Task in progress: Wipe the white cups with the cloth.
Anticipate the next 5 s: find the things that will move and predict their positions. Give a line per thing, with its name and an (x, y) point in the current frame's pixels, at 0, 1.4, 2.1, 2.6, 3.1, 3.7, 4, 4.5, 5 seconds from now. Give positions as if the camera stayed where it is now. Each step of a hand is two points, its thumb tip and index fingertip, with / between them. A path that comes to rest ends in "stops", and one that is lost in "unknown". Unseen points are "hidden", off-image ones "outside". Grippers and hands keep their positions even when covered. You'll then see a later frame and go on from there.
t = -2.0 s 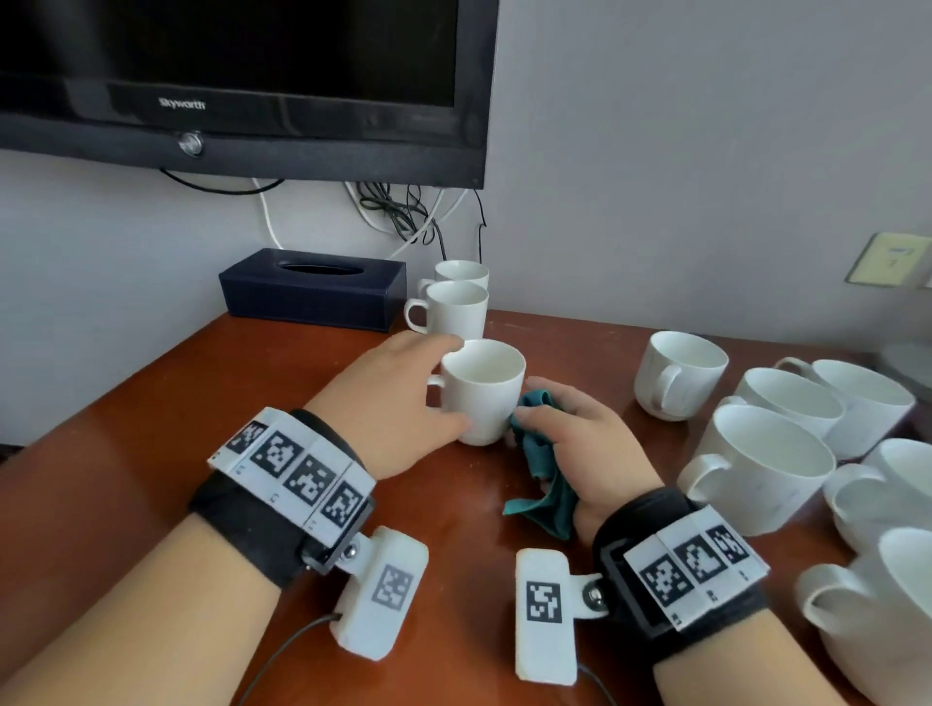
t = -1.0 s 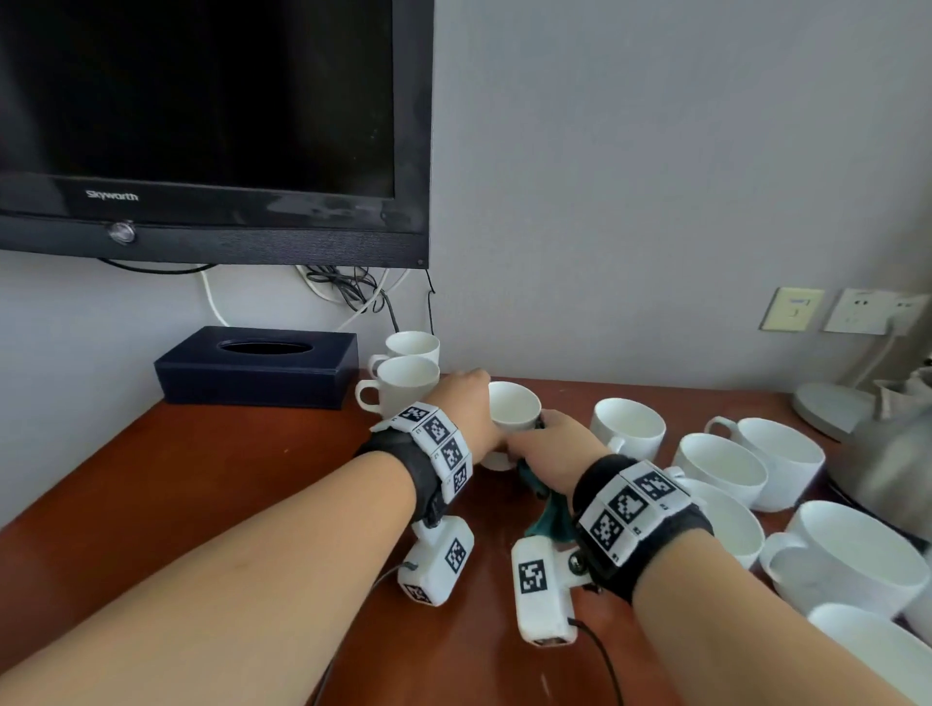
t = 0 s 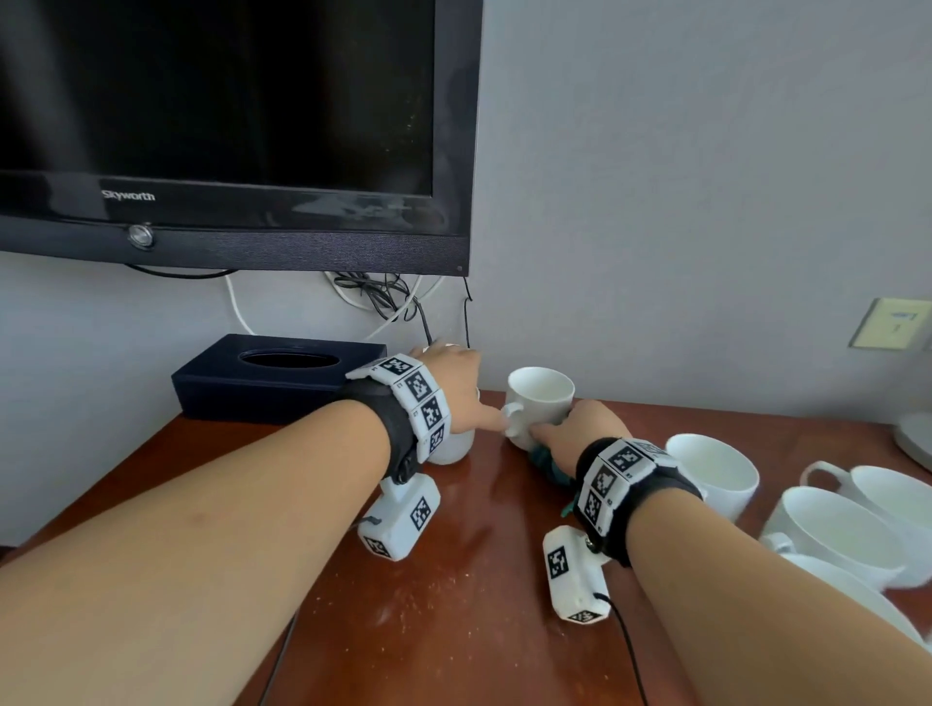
white cup: (539, 405) (506, 386) stops
teal cloth: (545, 463) (519, 444) (521, 442) (556, 451) (678, 518) outside outside outside (856, 538)
white cup: (848, 590) (848, 590) (848, 590) (848, 590) (848, 590) (848, 590) (848, 590) (794, 620) (634, 571)
left hand: (515, 425)/(464, 391) (481, 418)/(463, 371) (497, 415)/(462, 383) (594, 459)/(552, 420) (712, 426)/(709, 463) (848, 433)/(806, 511) (830, 618)/(753, 595) (753, 608)/(717, 622) (597, 501)/(583, 550)
right hand: (536, 428)/(557, 434) (516, 414)/(524, 424) (525, 415)/(528, 429) (587, 391)/(556, 389) (738, 417)/(699, 382) outside outside outside (841, 479)/(815, 478)

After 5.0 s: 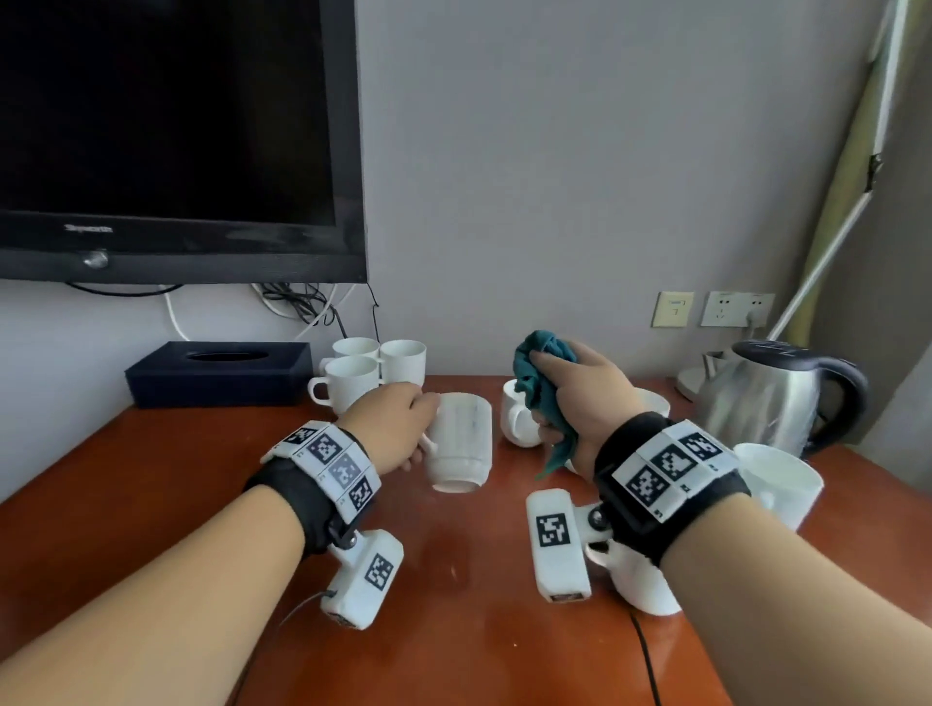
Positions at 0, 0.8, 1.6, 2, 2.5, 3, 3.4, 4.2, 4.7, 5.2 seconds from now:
teal cloth: (542, 386) (461, 441) (470, 450) (470, 451) (470, 450) (463, 429) (431, 442) (432, 439) (459, 432) (447, 440)
white cup: (459, 440) (410, 463) (408, 466) (415, 464) (415, 464) (418, 462) (397, 442) (382, 426) (419, 456) (403, 441)
left hand: (428, 394)/(424, 425) (380, 419)/(386, 443) (386, 418)/(378, 446) (424, 469)/(394, 420) (424, 495)/(401, 407) (430, 504)/(419, 416) (427, 473)/(394, 405) (414, 453)/(375, 395) (431, 492)/(418, 409) (420, 477)/(399, 402)
right hand: (533, 358)/(524, 360) (459, 416)/(450, 403) (470, 418)/(461, 412) (469, 409)/(462, 412) (467, 409)/(461, 411) (445, 418)/(448, 406) (411, 444)/(413, 427) (412, 443)/(416, 431) (441, 414)/(443, 405) (427, 423)/(433, 421)

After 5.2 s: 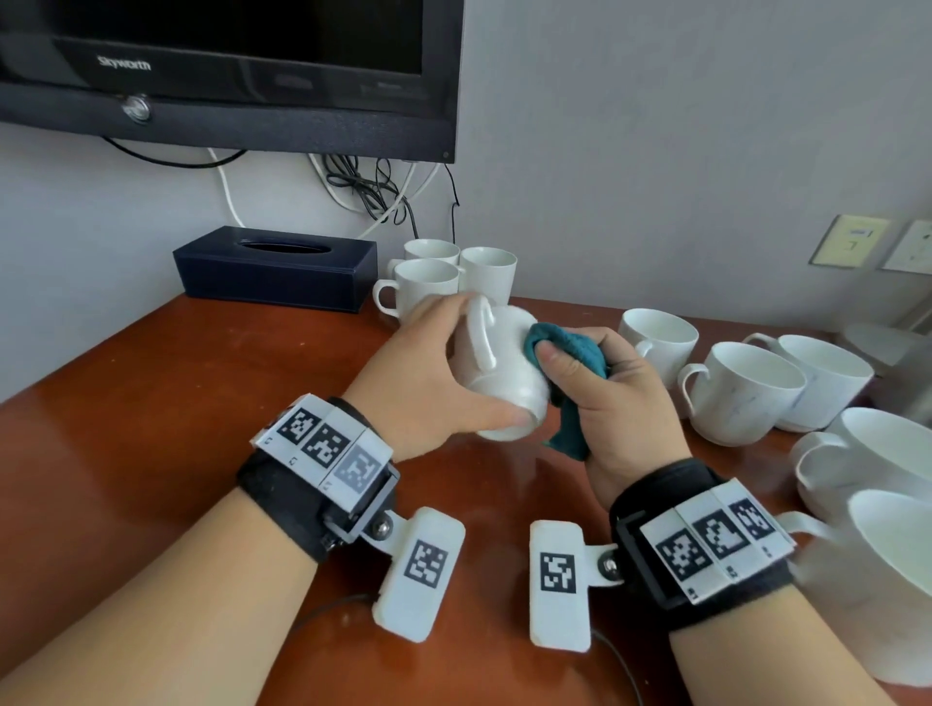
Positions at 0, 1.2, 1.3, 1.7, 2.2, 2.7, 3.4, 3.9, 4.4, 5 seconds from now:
teal cloth: (565, 376) (557, 369) (553, 368) (514, 389) (552, 377) (529, 386) (530, 389) (562, 374) (530, 384) (549, 377)
white cup: (502, 370) (517, 398) (515, 397) (465, 354) (513, 395) (485, 371) (480, 366) (524, 401) (470, 348) (495, 362)
left hand: (527, 423)/(498, 316) (529, 454)/(522, 331) (530, 447)/(519, 329) (505, 389)/(467, 316) (542, 438)/(513, 335) (525, 410)/(491, 327) (516, 394)/(483, 321) (545, 451)/(524, 335) (511, 379)/(474, 299) (529, 393)/(494, 307)
right hand: (539, 349)/(548, 347) (553, 336)/(546, 301) (549, 340)/(545, 303) (508, 373)/(499, 339) (549, 348)/(537, 316) (530, 355)/(519, 325) (527, 364)/(515, 337) (565, 343)/(554, 319) (531, 360)/(519, 334) (553, 346)/(538, 322)

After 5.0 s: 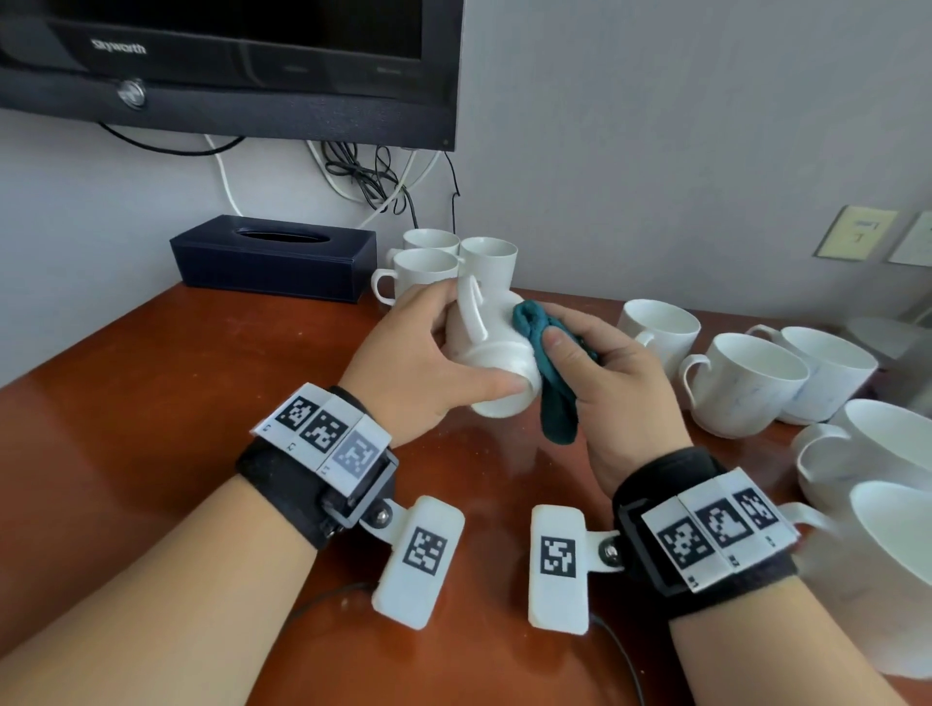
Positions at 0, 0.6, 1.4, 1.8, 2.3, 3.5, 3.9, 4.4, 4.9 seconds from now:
teal cloth: (548, 367) (572, 359) (549, 364) (550, 367) (551, 375) (558, 369) (548, 368) (579, 373) (578, 372)
white cup: (494, 351) (522, 373) (506, 379) (509, 381) (508, 388) (515, 388) (491, 347) (522, 361) (524, 387)
left hand: (527, 382)/(493, 295) (529, 410)/(512, 312) (532, 424)/(509, 312) (532, 425)/(505, 291) (535, 429)/(516, 307) (530, 430)/(513, 310) (505, 359)/(460, 285) (508, 366)/(503, 303) (509, 402)/(519, 323)
right hand: (553, 336)/(537, 311) (580, 322)/(567, 302) (548, 330)/(533, 308) (548, 331)/(532, 310) (550, 337)/(536, 323) (560, 331)/(547, 311) (553, 325)/(537, 309) (589, 320)/(562, 312) (578, 323)/(556, 316)

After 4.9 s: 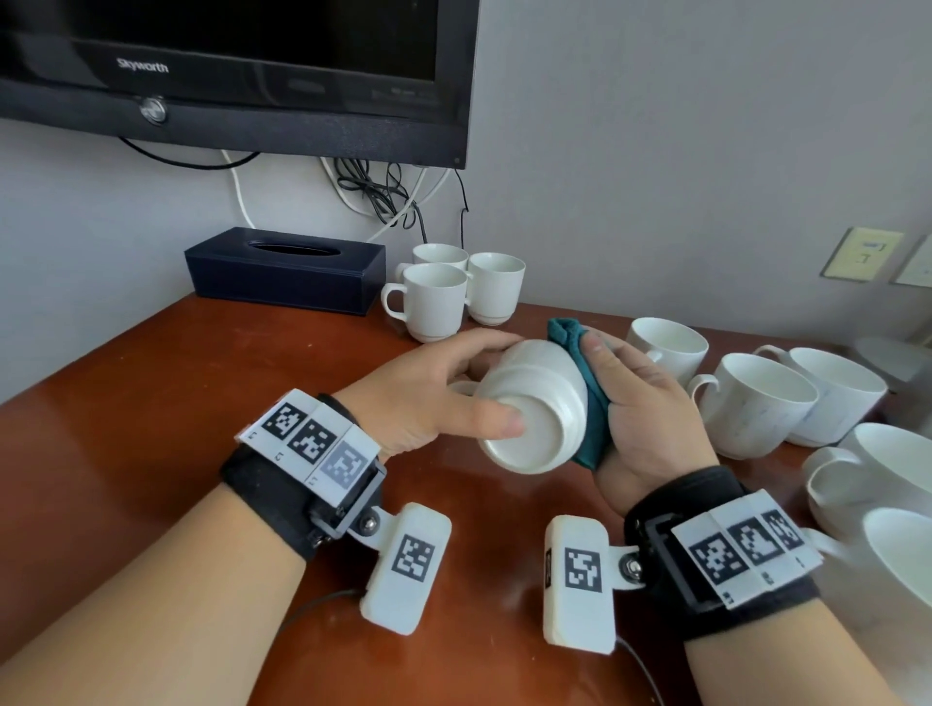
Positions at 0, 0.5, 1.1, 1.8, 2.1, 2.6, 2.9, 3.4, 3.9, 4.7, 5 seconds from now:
teal cloth: (587, 390) (584, 384) (573, 381) (576, 382) (558, 391) (564, 384) (585, 380) (555, 386) (585, 378) (582, 383) (574, 396)
white cup: (533, 405) (533, 402) (517, 373) (522, 373) (499, 361) (497, 353) (531, 388) (492, 352) (527, 355) (524, 358) (520, 360)
left hand: (519, 421)/(528, 341) (541, 428)/(525, 344) (533, 420)/(495, 333) (530, 421)/(495, 327) (519, 408)/(480, 326) (521, 390)/(476, 317) (524, 430)/(508, 334) (514, 389)/(478, 322) (514, 387)/(506, 321) (512, 384)/(511, 321) (508, 373)/(513, 317)
right hand: (587, 342)/(565, 334) (584, 347)/(569, 330) (576, 346)/(558, 325) (578, 342)/(562, 323) (561, 349)/(545, 329) (566, 344)/(549, 323) (588, 338)/(572, 321) (557, 351)/(543, 324) (599, 331)/(576, 313) (595, 335)/(567, 320) (586, 340)/(557, 333)

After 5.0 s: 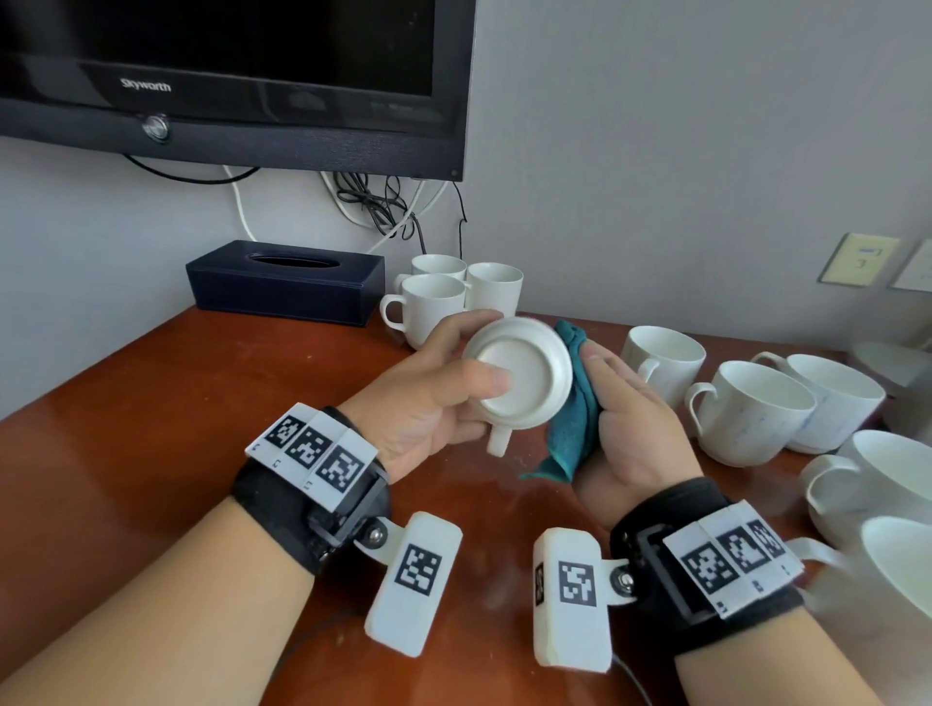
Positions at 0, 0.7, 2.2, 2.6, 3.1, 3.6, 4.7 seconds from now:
teal cloth: (572, 406) (546, 405) (582, 408) (561, 415) (570, 428) (563, 418) (560, 406)
white cup: (517, 371) (479, 359) (523, 378) (489, 342) (514, 355) (488, 320) (487, 345)
left hand: (505, 385)/(511, 328) (511, 402)/(466, 329) (535, 440)/(503, 310) (517, 397)/(464, 292) (532, 425)/(487, 296) (518, 378)/(449, 273) (508, 399)/(464, 305)
right hand: (583, 351)/(554, 343) (545, 366)/(535, 346) (586, 345)/(566, 341) (562, 354)/(541, 357) (571, 354)/(544, 362) (569, 358)/(544, 366) (571, 353)/(543, 346)

